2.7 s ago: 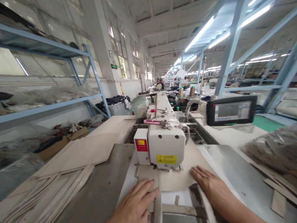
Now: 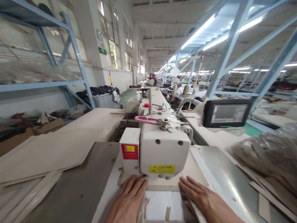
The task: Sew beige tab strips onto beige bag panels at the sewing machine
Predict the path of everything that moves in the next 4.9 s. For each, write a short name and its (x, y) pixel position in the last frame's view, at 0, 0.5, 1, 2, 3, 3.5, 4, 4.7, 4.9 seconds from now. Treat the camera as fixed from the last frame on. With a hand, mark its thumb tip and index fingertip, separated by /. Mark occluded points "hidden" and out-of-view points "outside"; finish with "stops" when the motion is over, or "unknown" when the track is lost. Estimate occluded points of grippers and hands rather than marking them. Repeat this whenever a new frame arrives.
beige bag panel with handle: (163, 183) (163, 184) (165, 183) (181, 170) (181, 170) (181, 170) (181, 170) (165, 180) (166, 181)
beige tab strip: hidden hidden hidden hidden outside outside (176, 205) (169, 206) (170, 210)
right hand: (190, 207)/(177, 185) (186, 206)/(186, 182) (192, 211)/(186, 182) (237, 197)/(219, 185) outside outside unknown

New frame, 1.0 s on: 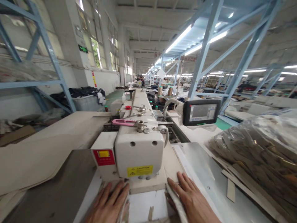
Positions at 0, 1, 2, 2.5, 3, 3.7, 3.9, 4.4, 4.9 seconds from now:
beige bag panel with handle: (148, 185) (163, 169) (163, 169) (163, 169) (163, 169) (148, 182) stops
beige tab strip: hidden hidden (253, 199) (258, 185) (158, 204) (152, 207) (153, 210) (153, 212) (151, 217)
right hand: (174, 207)/(169, 180) (210, 186)/(196, 177) (274, 219)/(273, 222) outside/(270, 222) unknown

